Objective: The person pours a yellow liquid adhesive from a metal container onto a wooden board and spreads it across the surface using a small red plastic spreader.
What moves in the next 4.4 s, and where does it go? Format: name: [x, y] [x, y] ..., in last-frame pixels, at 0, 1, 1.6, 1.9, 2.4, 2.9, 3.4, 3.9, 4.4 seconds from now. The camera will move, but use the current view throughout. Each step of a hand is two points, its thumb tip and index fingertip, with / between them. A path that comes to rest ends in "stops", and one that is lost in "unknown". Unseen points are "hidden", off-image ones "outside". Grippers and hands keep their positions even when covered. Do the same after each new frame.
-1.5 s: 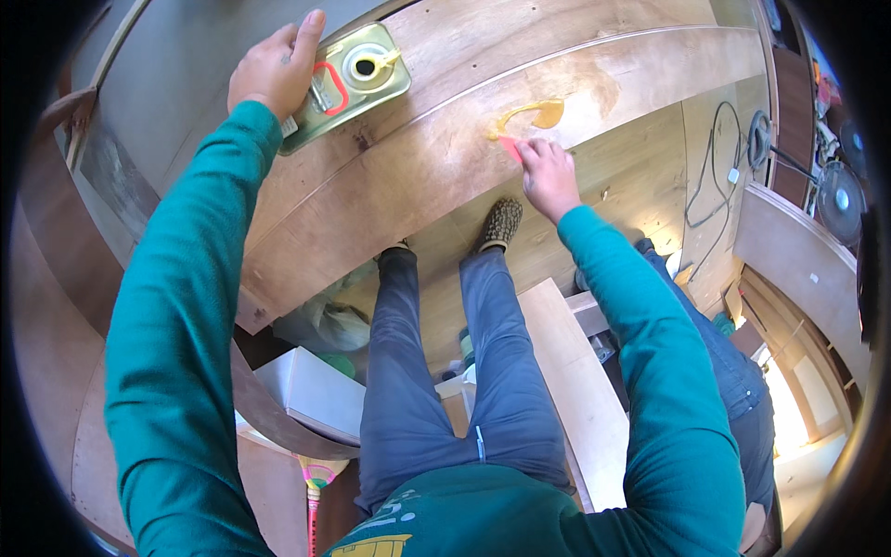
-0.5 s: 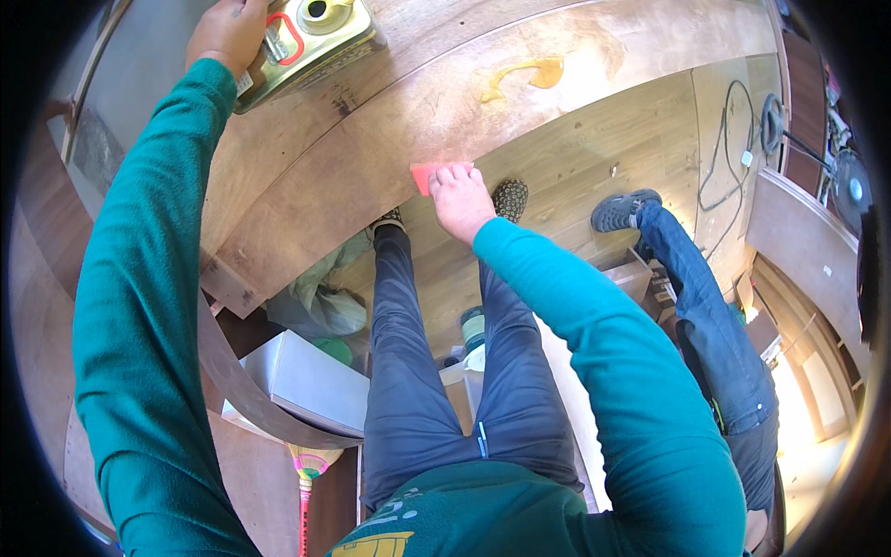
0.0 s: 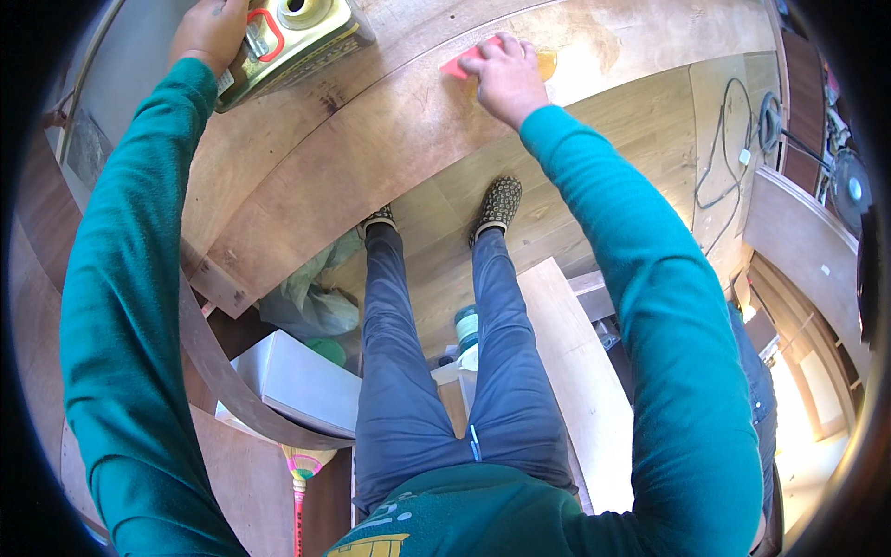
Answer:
small red plastic spreader: [466, 61] [556, 90] [515, 87] [491, 84] [592, 47] [603, 77] [598, 54] [565, 109] [621, 43]
right hand: [482, 76]/[467, 68] [572, 119]/[553, 96] [530, 113]/[512, 101] [498, 102]/[494, 94] [607, 60]/[589, 50] [618, 92]/[609, 80] [610, 69]/[602, 57] [585, 122]/[574, 112] [625, 64]/[625, 54]

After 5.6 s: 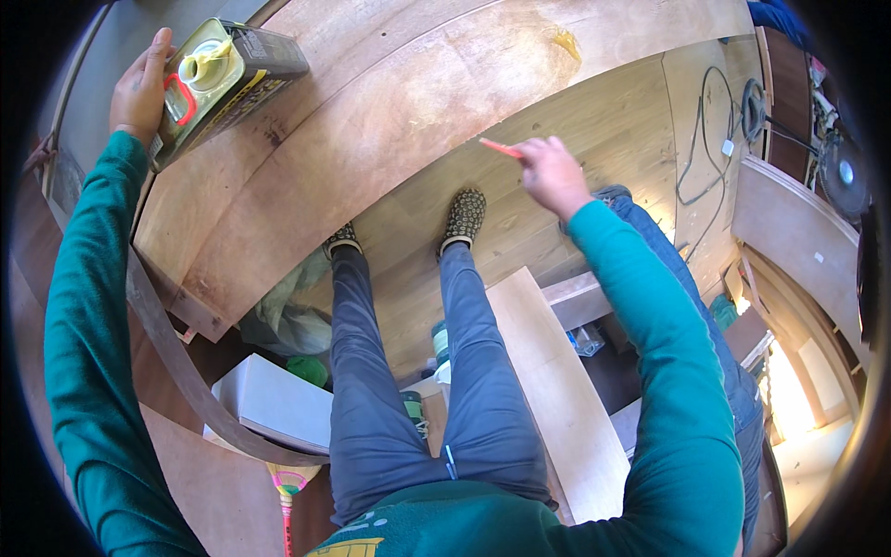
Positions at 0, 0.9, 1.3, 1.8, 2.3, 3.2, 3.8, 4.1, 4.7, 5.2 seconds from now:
rectangular metal adhesive can: [226, 84] [226, 82] [225, 85] [225, 83] [225, 83] [221, 91] [239, 78] [232, 81] [227, 103] [245, 61]
small red plastic spreader: [503, 149] [527, 97] [459, 173] [510, 138] [454, 111] [470, 84] [406, 183] [542, 178] [580, 95] [575, 67]
left hand: [162, 36]/[168, 52] [165, 38]/[168, 52] [165, 37]/[172, 51] [168, 32]/[173, 47] [173, 28]/[175, 41] [172, 24]/[177, 54] [186, 26]/[189, 59] [187, 28]/[185, 67] [158, 76]/[159, 87] [217, 122]/[173, 43]
right hand: [525, 161]/[516, 150] [535, 119]/[535, 100] [480, 192]/[475, 175] [508, 142]/[502, 143] [449, 123]/[455, 128] [458, 108]/[462, 95] [404, 194]/[404, 188] [539, 176]/[535, 168] [588, 92]/[584, 94] [590, 87]/[571, 67]

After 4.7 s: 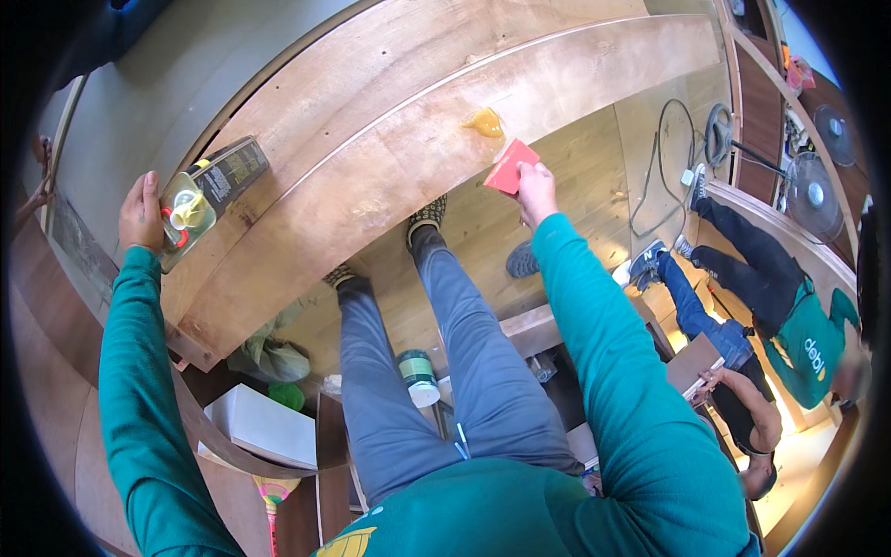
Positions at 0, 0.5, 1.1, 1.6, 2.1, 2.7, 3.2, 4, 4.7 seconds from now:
rectangular metal adhesive can: [209, 192] [217, 185] [223, 166] [265, 97] stops
small red plastic spreader: [511, 167] [506, 141] [534, 175] [528, 132] [486, 112] [531, 107] [524, 96] [557, 110] [548, 136]
left hand: [149, 174]/[151, 174] [205, 238]/[159, 172] [195, 214]/[166, 147] [232, 133]/[218, 59] [260, 115]/[231, 44] [261, 115]/[234, 43] [259, 116]/[232, 43] [255, 116]/[233, 43] [252, 122]/[229, 46]
right hand: [519, 164]/[516, 165] [520, 159]/[503, 141] [545, 191]/[530, 177] [543, 145]/[525, 130] [506, 126]/[494, 114] [550, 116]/[538, 103] [542, 110]/[531, 98] [570, 124]/[558, 104] [565, 150]/[549, 138]

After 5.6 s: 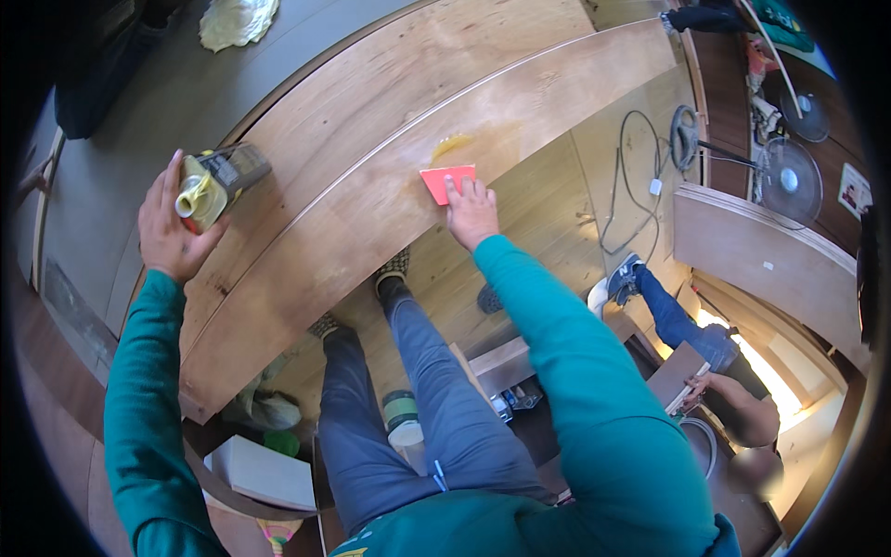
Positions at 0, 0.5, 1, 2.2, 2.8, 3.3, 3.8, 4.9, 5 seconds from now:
small red plastic spreader: [447, 182] [448, 193] [387, 162] [376, 134] [461, 132] [484, 127] [467, 88] [490, 103] [481, 105]
right hand: [451, 205]/[450, 180] [438, 200]/[441, 206] [382, 169]/[383, 178] [375, 144]/[379, 151] [459, 120]/[452, 125] [492, 114]/[485, 115] [476, 76]/[473, 76] [496, 113]/[492, 108] [487, 115]/[482, 108]

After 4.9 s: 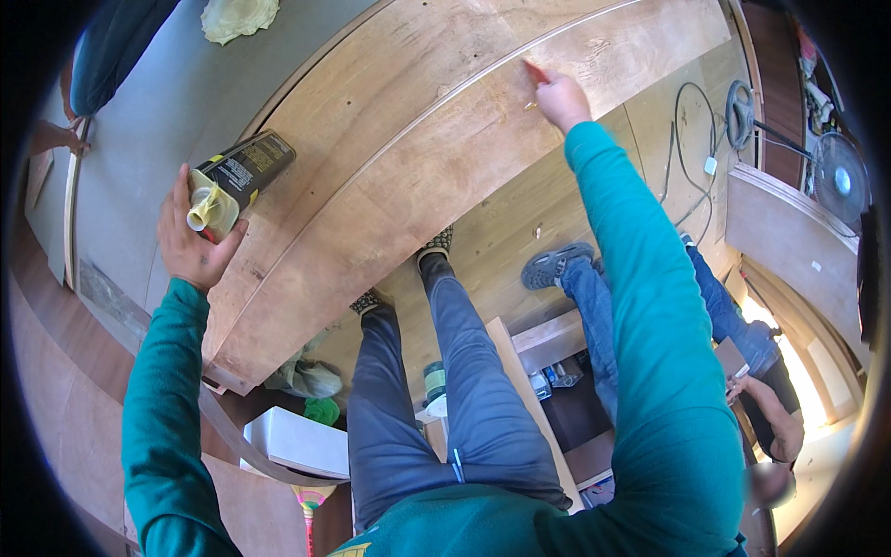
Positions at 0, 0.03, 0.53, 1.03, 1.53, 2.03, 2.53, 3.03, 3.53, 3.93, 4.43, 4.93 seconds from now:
small red plastic spreader: [535, 72] [524, 75] [509, 152] [563, 122] [582, 135] [571, 122] [609, 96] [627, 91] [573, 124] [540, 131] [518, 136] [530, 158]
left hand: [233, 222]/[183, 162] [233, 223]/[182, 163] [233, 217]/[186, 158] [238, 214]/[187, 157] [221, 220]/[174, 168] [216, 218]/[171, 167] [214, 214]/[173, 166] [214, 216]/[170, 169] [215, 219]/[171, 171] [215, 219]/[172, 172] [216, 217]/[174, 169] [221, 214]/[176, 167]
right hand: [541, 84]/[537, 78] [531, 86]/[526, 79] [527, 166]/[519, 154] [566, 140]/[566, 124] [597, 155]/[590, 134] [589, 132]/[579, 121] [623, 115]/[615, 95] [633, 103]/[626, 88] [584, 137]/[573, 123] [556, 147]/[550, 132] [536, 155]/[533, 149] [550, 176]/[542, 157]

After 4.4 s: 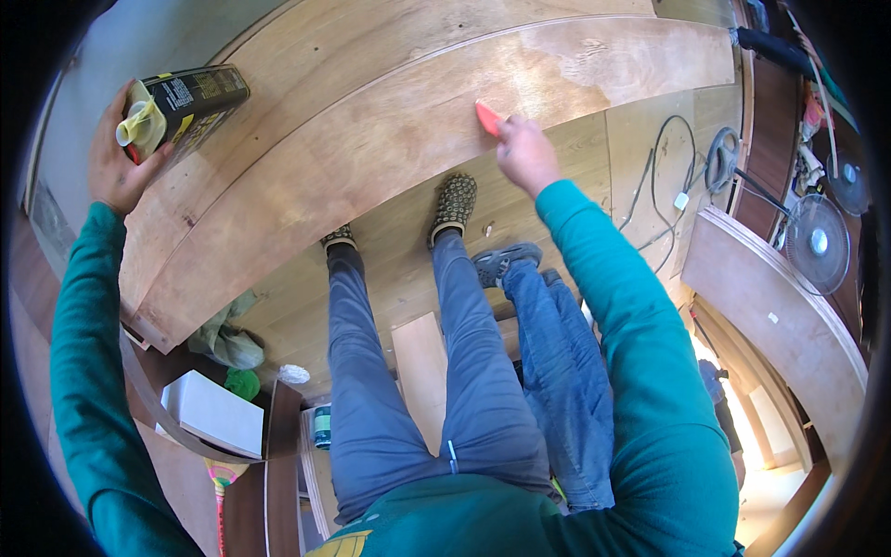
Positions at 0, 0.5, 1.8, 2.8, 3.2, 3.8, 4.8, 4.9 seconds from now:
small red plastic spreader: [487, 118] [496, 143] [444, 117] [479, 83] [402, 94] [296, 138] [504, 127] [459, 146]
left hand: [155, 141]/[130, 82] [160, 138]/[132, 79] [160, 140]/[131, 81] [171, 129]/[141, 68] stops
right hand: [503, 141]/[500, 135] [513, 166]/[509, 144] [447, 136]/[449, 132] [463, 86]/[461, 100] [396, 96]/[400, 100] [295, 160]/[306, 157] [505, 146]/[505, 130] [461, 170]/[463, 157]

